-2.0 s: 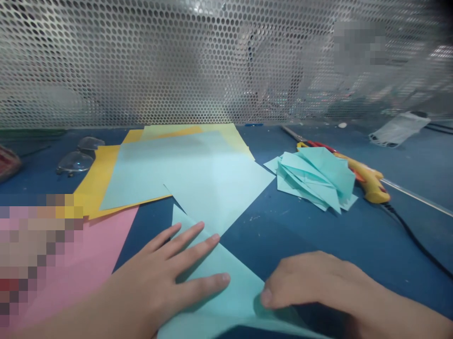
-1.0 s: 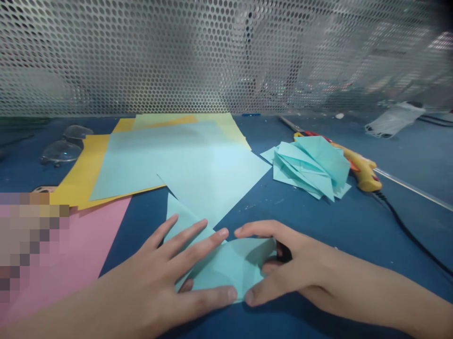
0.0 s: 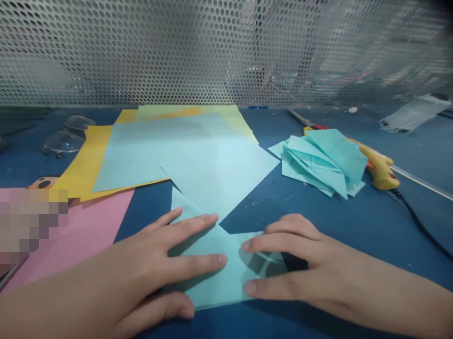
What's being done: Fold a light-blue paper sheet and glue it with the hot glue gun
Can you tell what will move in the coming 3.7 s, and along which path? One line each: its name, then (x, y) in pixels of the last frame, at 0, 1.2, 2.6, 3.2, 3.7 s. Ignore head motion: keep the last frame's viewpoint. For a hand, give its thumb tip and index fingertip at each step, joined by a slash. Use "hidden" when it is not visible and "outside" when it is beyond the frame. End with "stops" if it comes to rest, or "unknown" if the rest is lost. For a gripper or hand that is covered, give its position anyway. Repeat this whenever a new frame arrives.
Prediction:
light-blue folded paper sheet: (229, 268) (215, 276) (211, 274) (223, 268) (216, 271)
left hand: (192, 297)/(230, 263) (194, 314)/(234, 261) (192, 299)/(224, 242) (190, 299)/(229, 257) (191, 316)/(223, 239)
right hand: (269, 275)/(241, 297) (251, 320)/(209, 311) (275, 289)/(211, 320) (355, 290)/(280, 290) (280, 268)/(233, 255)

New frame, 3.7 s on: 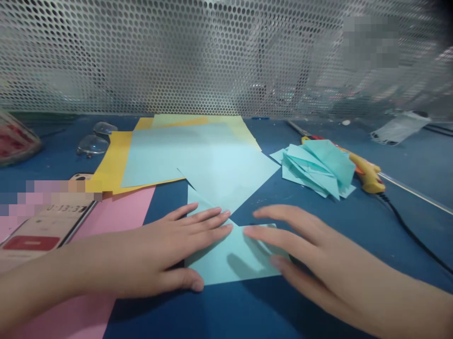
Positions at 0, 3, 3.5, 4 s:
light-blue folded paper sheet: (230, 252) (245, 302) stops
left hand: (209, 289)/(234, 229) (229, 270)/(243, 289) unknown
right hand: (283, 248)/(245, 237) (235, 304)/(245, 280) (236, 301)/(247, 278) (236, 312)/(242, 290)

